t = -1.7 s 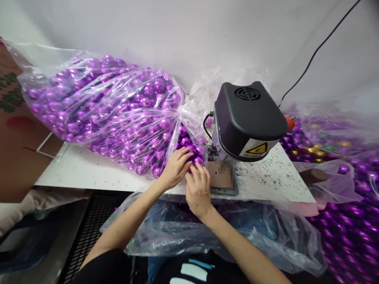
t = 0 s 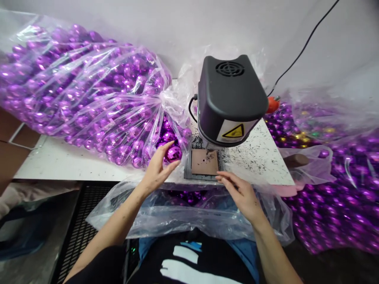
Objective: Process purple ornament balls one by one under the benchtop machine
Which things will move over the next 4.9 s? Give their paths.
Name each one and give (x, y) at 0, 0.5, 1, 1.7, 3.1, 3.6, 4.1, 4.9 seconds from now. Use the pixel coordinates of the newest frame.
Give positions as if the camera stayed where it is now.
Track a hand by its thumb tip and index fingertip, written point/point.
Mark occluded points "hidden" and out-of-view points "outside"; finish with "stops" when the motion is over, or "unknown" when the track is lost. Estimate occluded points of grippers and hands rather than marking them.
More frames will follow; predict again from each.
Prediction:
machine lever with red knob: (272, 105) (272, 105) (272, 105) (272, 105) (272, 105) (278, 117) (260, 166) (243, 167)
purple ornament ball: (174, 154) (165, 157) (197, 162) (200, 172) (206, 159) stops
left hand: (176, 158)/(171, 140) (172, 163)/(163, 150) (198, 163)/(198, 154) (204, 180)/(203, 162) (212, 163)/(206, 152) stops
right hand: (221, 178)/(216, 173) (222, 177)/(217, 172) (234, 176)/(228, 170) (201, 179)/(201, 164) (297, 113)/(297, 95) (261, 107)/(264, 122) (246, 157)/(250, 151) (236, 160)/(234, 161)

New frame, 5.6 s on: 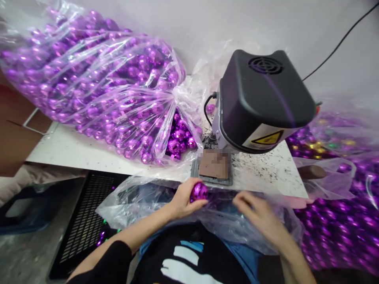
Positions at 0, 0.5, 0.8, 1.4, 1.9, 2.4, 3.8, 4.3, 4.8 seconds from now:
purple ornament ball: hidden hidden (175, 144) (205, 178) (206, 181) (207, 178) (204, 184) (202, 162) (206, 157)
left hand: (207, 200)/(203, 181) (187, 193)/(188, 193) (177, 148)/(175, 137) (195, 174)/(201, 171) (201, 183)/(203, 173) (206, 184)/(204, 170) (203, 176)/(207, 180) (198, 157)/(201, 155) (212, 163)/(207, 148)
right hand: (231, 197)/(234, 202) (243, 235)/(239, 228) (225, 226)/(223, 217) (201, 183)/(205, 166) (205, 189)/(209, 172) (206, 187)/(210, 172) (208, 191)/(204, 174) (229, 188)/(226, 179) (238, 186)/(234, 179)

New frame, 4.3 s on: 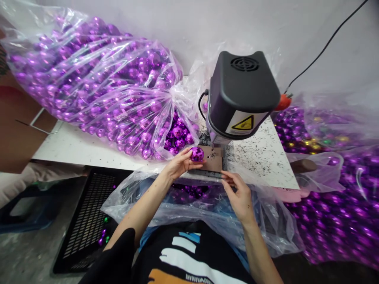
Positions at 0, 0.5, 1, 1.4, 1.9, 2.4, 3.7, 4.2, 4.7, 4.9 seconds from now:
machine lever with red knob: (284, 102) (284, 102) (284, 102) (284, 102) (284, 102) (286, 110) hidden (285, 130) (285, 101) (285, 101)
purple ornament ball: (197, 155) (202, 151) (210, 154) (210, 155) (210, 156) (210, 155) (210, 156) (207, 154) (182, 190) hidden
left hand: (193, 151)/(196, 150) (206, 157)/(203, 144) (215, 159)/(212, 148) (214, 159)/(210, 148) (215, 161)/(211, 148) (216, 161)/(211, 148) (217, 161)/(212, 148) (214, 159)/(207, 149) (178, 180)/(184, 189) (183, 179)/(186, 176)
right hand: (223, 179)/(220, 171) (231, 177)/(227, 171) (233, 178)/(229, 172) (252, 167)/(249, 158) (325, 111)/(323, 93) (274, 96)/(276, 119) unknown

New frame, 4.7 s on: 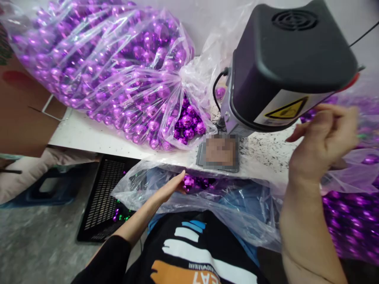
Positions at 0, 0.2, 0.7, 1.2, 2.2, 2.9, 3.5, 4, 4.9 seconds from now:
large clear bag of purple balls: (110, 71) (110, 71) (110, 71) (103, 72) (103, 69) (120, 63) stops
purple ornament ball: hidden hidden hidden hidden hidden (205, 142) (212, 153) (220, 146) (212, 140)
left hand: (185, 172)/(192, 181) (191, 172)/(194, 169) (196, 152)/(205, 145) (178, 152)/(180, 145) (186, 147)/(186, 143) (209, 149)/(205, 136) (217, 160)/(213, 144) (221, 152)/(220, 139) (217, 143)/(213, 136)
right hand: (320, 114)/(307, 110) (279, 129)/(274, 132) (217, 159)/(211, 158) (202, 138)/(203, 124) (197, 145)/(197, 137) (217, 168)/(214, 160) (227, 164)/(224, 157) (235, 173)/(229, 172) (240, 174)/(233, 172)

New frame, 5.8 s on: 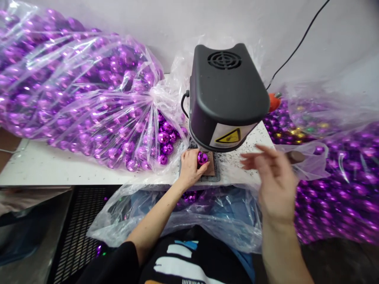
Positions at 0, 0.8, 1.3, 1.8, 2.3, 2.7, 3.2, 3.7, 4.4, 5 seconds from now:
machine lever with red knob: (273, 102) (278, 142) (253, 173) (249, 173) (272, 155) (278, 104) (277, 104) (275, 102) (276, 103) (257, 168)
purple ornament ball: (203, 159) (203, 159) (202, 159) (202, 159) (203, 159) (194, 193) hidden hidden hidden hidden
purple ornament ball: hidden hidden hidden hidden hidden hidden (165, 139) (195, 160) (201, 159) (202, 159)
left hand: (206, 162)/(202, 152) (206, 163)/(202, 152) (206, 163)/(202, 153) (206, 163)/(203, 156) (206, 163)/(202, 153) (199, 199)/(200, 182) (169, 142)/(165, 129) (201, 165)/(197, 152) (206, 164)/(201, 153) (207, 164)/(202, 152)
right hand: (257, 159)/(255, 146) (262, 130)/(255, 137) (241, 162)/(240, 155) (237, 164)/(234, 158) (252, 145)/(247, 141) (260, 87)/(256, 105) (263, 86)/(259, 104) (268, 82)/(258, 104) (263, 85)/(255, 103) (243, 159)/(245, 156)

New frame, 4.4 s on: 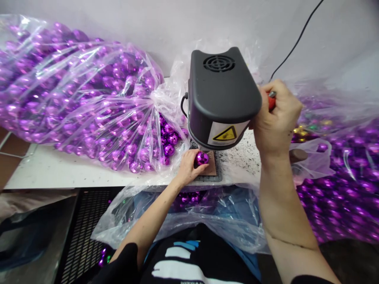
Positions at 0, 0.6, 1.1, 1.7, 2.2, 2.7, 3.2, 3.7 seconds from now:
machine lever with red knob: (271, 101) (255, 165) (253, 168) (247, 171) (274, 115) (271, 109) (268, 102) (268, 101)
purple ornament ball: hidden hidden hidden hidden hidden hidden (175, 154) (192, 161)
left hand: (207, 163)/(202, 153) (208, 164)/(203, 152) (208, 165)/(205, 155) (208, 165)/(202, 154) (206, 169)/(199, 155) (176, 158)/(179, 151) (172, 154)/(174, 145) (198, 164)/(192, 154)
right hand: (256, 85)/(251, 102) (242, 157)/(243, 154) (242, 157)/(238, 153) (232, 162)/(230, 156) (260, 103)/(256, 116) (259, 89)/(257, 107) (252, 84)/(255, 102) (255, 84)/(254, 100)

